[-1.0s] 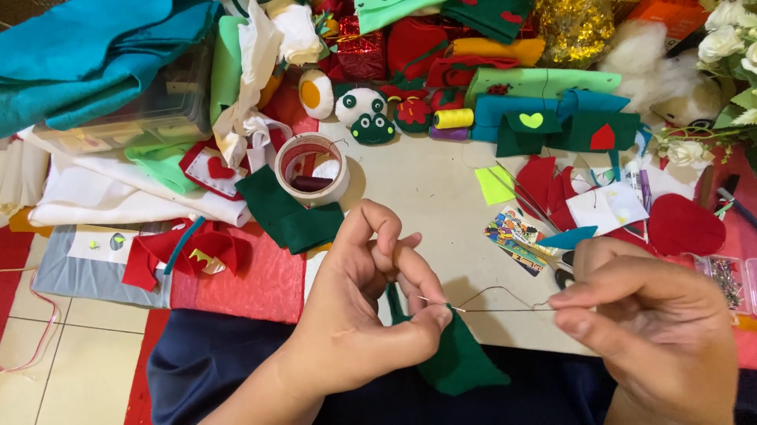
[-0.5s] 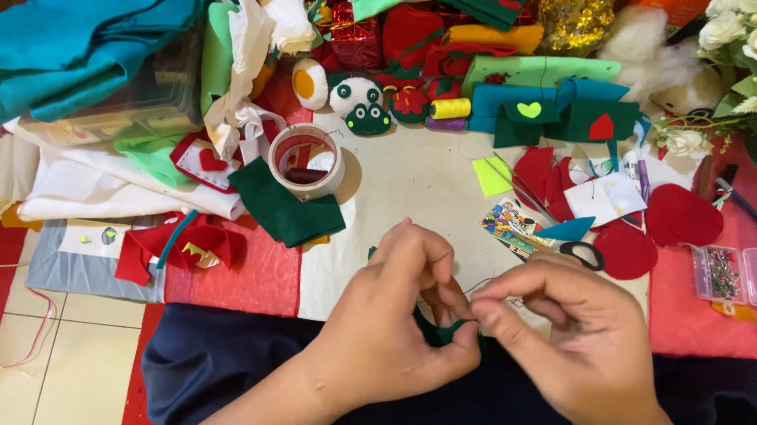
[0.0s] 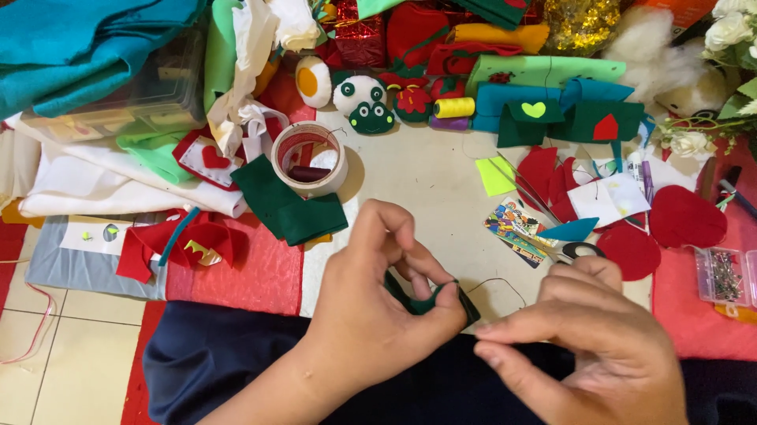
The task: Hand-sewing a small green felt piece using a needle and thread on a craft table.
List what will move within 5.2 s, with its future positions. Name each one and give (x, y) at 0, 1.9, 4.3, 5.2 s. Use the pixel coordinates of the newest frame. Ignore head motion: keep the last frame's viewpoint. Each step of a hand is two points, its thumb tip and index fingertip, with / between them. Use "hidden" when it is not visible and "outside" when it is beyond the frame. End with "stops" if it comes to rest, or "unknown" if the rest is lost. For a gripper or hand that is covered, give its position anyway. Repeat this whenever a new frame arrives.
small dark green felt piece: (435, 302) (451, 375) (416, 321) (425, 309)
sewing needle with dark thread: (478, 327) hidden (488, 262) (439, 265)
left hand: (450, 294)/(406, 253) (446, 342)/(403, 266) (413, 290)/(389, 232) (420, 268)/(390, 227)

